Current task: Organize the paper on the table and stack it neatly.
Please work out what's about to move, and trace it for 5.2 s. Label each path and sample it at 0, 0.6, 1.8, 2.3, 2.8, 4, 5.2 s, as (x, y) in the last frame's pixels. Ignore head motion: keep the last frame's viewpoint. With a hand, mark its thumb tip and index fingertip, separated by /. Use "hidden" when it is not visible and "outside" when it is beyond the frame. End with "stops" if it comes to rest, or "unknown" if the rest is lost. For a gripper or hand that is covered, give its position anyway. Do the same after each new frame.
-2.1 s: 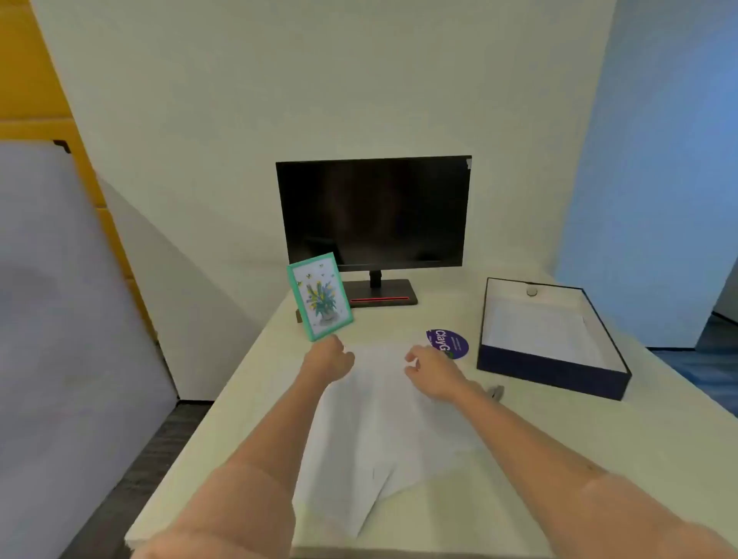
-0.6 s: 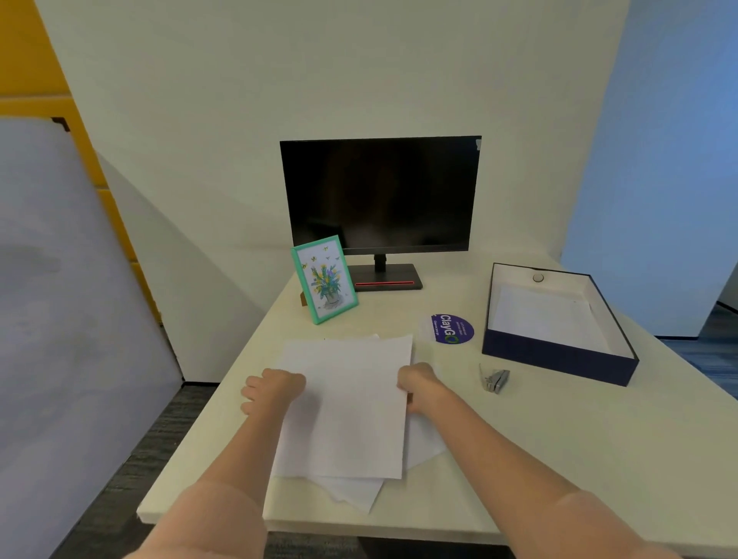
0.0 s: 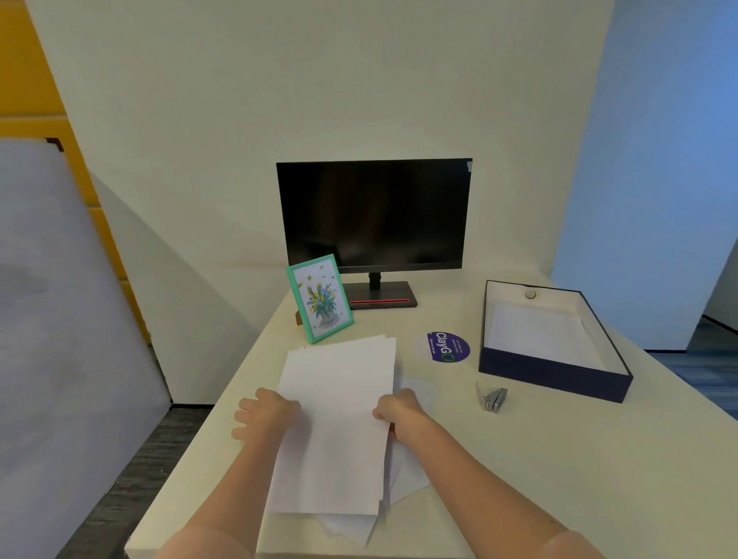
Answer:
stack of white paper sheets: (337, 429) (355, 442) (368, 433) (367, 437) (372, 421) (367, 345) (386, 358)
left hand: (285, 409)/(264, 404) (332, 413)/(296, 391) (285, 393)/(280, 379) (305, 382)/(292, 393) (304, 402)/(280, 402) (307, 286)/(292, 246) (332, 299)/(311, 297)
right hand: (377, 414)/(380, 405) (397, 419)/(403, 419) (405, 383)/(411, 374) (394, 407)/(411, 388) (407, 392)/(404, 386) (424, 275)/(415, 239) (456, 313)/(454, 297)

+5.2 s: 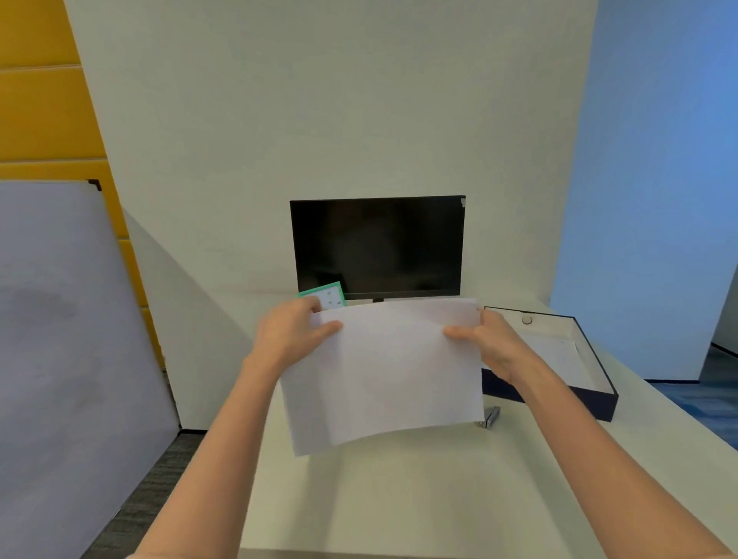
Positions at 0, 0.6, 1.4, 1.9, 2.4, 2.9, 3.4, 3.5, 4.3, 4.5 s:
stack of white paper sheets: (383, 371) (372, 405) (372, 394) (367, 394) (388, 372) (386, 378) (381, 374) stops
left hand: (336, 319)/(318, 317) (307, 352)/(319, 323) (294, 359)/(310, 337) (298, 362)/(294, 357) (388, 283)/(380, 283) (331, 314)/(320, 305) (330, 312)/(329, 281) (325, 315)/(324, 283) (314, 309)/(320, 286) (315, 292)/(323, 268)
right hand: (444, 331)/(443, 318) (449, 352)/(445, 315) (449, 351)/(430, 330) (454, 353)/(432, 334) (390, 324)/(384, 310) (422, 338)/(420, 322) (436, 322)/(435, 280) (433, 324)/(433, 282) (426, 307)/(414, 278) (431, 293)/(415, 263)

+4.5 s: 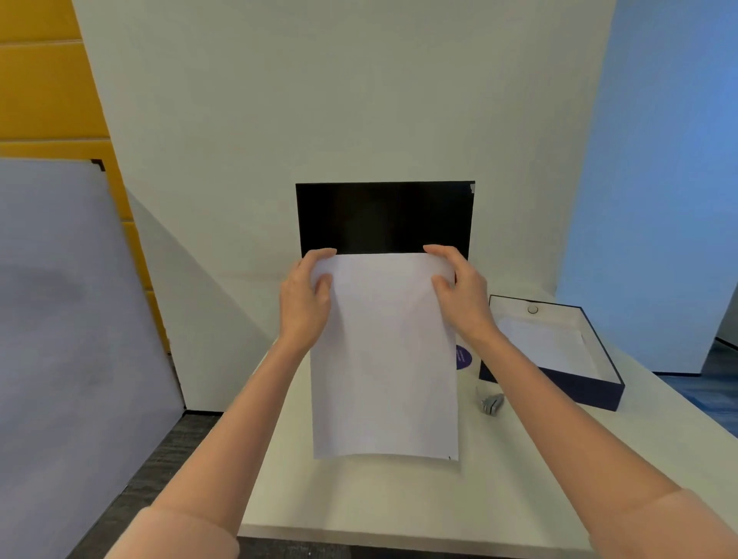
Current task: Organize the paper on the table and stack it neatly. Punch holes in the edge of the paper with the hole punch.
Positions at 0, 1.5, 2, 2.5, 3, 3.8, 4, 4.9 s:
stack of white paper sheets: (384, 355) (395, 446) (398, 442) (399, 442) (400, 434) stops
small metal hole punch: (491, 402) (491, 402) (485, 403) (443, 357) (361, 339) (359, 358) stops
left hand: (323, 274)/(331, 250) (343, 382)/(334, 363) (342, 382)/(339, 369) stops
right hand: (441, 278)/(426, 246) (430, 382)/(419, 362) (478, 384)/(488, 371) (437, 349)/(442, 358) (358, 345)/(358, 335) (354, 358)/(352, 356) (349, 355)/(348, 356) (346, 353)/(354, 355)

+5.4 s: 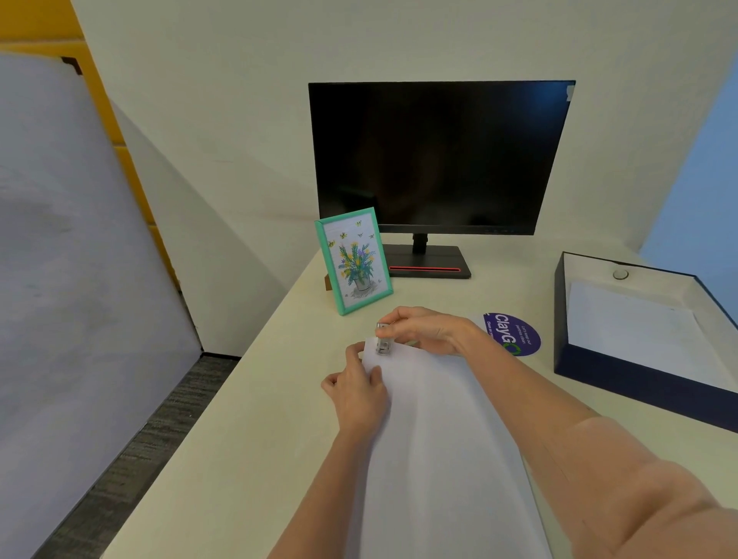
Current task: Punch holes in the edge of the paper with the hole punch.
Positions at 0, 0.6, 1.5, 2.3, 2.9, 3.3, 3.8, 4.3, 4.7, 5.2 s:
small metal hole punch: (383, 340) (382, 339) (424, 348) (428, 350) (429, 354) (425, 349) (425, 348) (437, 350) (470, 352) (474, 356)
left hand: (367, 368)/(367, 343) (367, 370)/(365, 346) (365, 368)/(364, 346) (366, 369)/(365, 347) (388, 367)/(364, 336) stops
right hand: (374, 335)/(378, 329) (377, 338)/(376, 328) (414, 337)/(417, 337) (416, 338)/(418, 337) (415, 340)/(422, 340) (414, 338)/(421, 342) (417, 344)/(416, 338) (428, 342)/(429, 337) (459, 339)/(457, 342) (463, 344)/(461, 341)

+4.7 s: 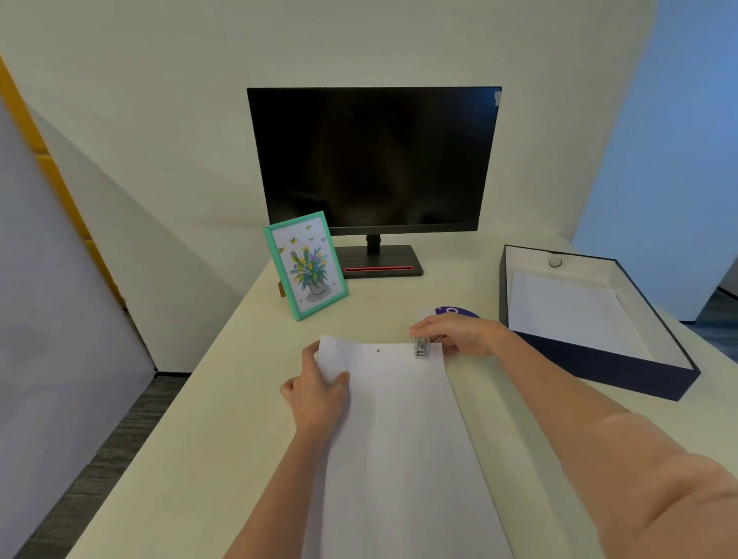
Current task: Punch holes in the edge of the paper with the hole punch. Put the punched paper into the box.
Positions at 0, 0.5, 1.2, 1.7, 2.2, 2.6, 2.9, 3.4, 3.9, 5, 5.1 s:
stack of white paper sheets: (394, 441) (393, 443) (393, 443) (394, 444) (393, 444) (392, 442) (394, 441) (390, 401) (405, 380) (450, 324) (485, 311)
small metal hole punch: (422, 346) (426, 349) (426, 350) (422, 346) (423, 345) (436, 325) hidden hidden hidden hidden hidden
left hand: (339, 367)/(317, 343) (339, 369)/(318, 344) (340, 370)/(319, 346) (339, 369)/(319, 346) (339, 369)/(320, 347) (339, 369)/(321, 349) (340, 369)/(323, 350) (350, 299)/(325, 264) (335, 285)/(292, 241) (381, 374)/(383, 348) (417, 350)/(416, 329)
right hand: (410, 334)/(410, 337) (414, 339)/(413, 336) (411, 336)/(419, 335) (406, 336)/(416, 336) (414, 348)/(413, 333) (432, 312)/(437, 314) (475, 371)/(500, 366) (447, 338)/(442, 324) (476, 307)/(480, 282) (506, 412)/(505, 385) (547, 406)/(537, 382)

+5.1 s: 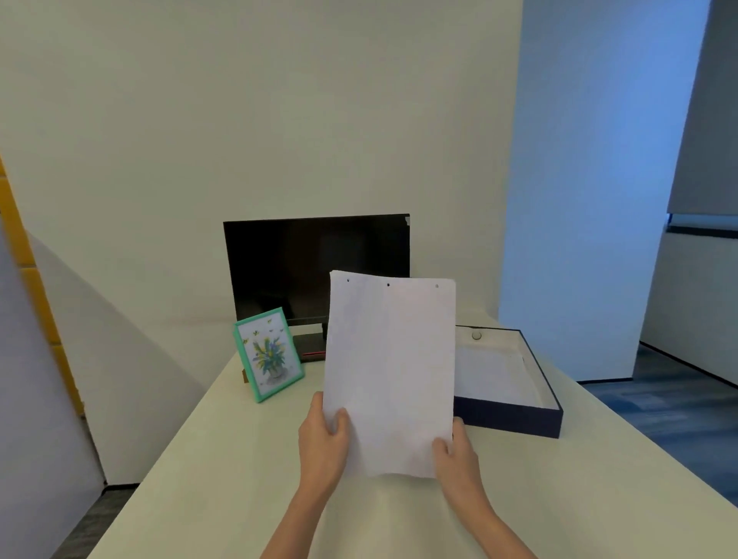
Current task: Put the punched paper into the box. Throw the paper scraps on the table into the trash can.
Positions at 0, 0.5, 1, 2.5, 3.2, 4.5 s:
stack of white paper sheets: (390, 376) (482, 347) (485, 373) (469, 377) stops
left hand: (340, 409)/(339, 393) (429, 363)/(443, 360) (439, 379)/(447, 376) (277, 444)/(273, 430) (281, 444)/(265, 428) (280, 461)/(283, 442)
right hand: (440, 445)/(432, 427) (532, 385)/(534, 347) (527, 391)/(526, 377) (354, 436)/(359, 412) (334, 443)/(329, 421) (351, 465)/(357, 435)

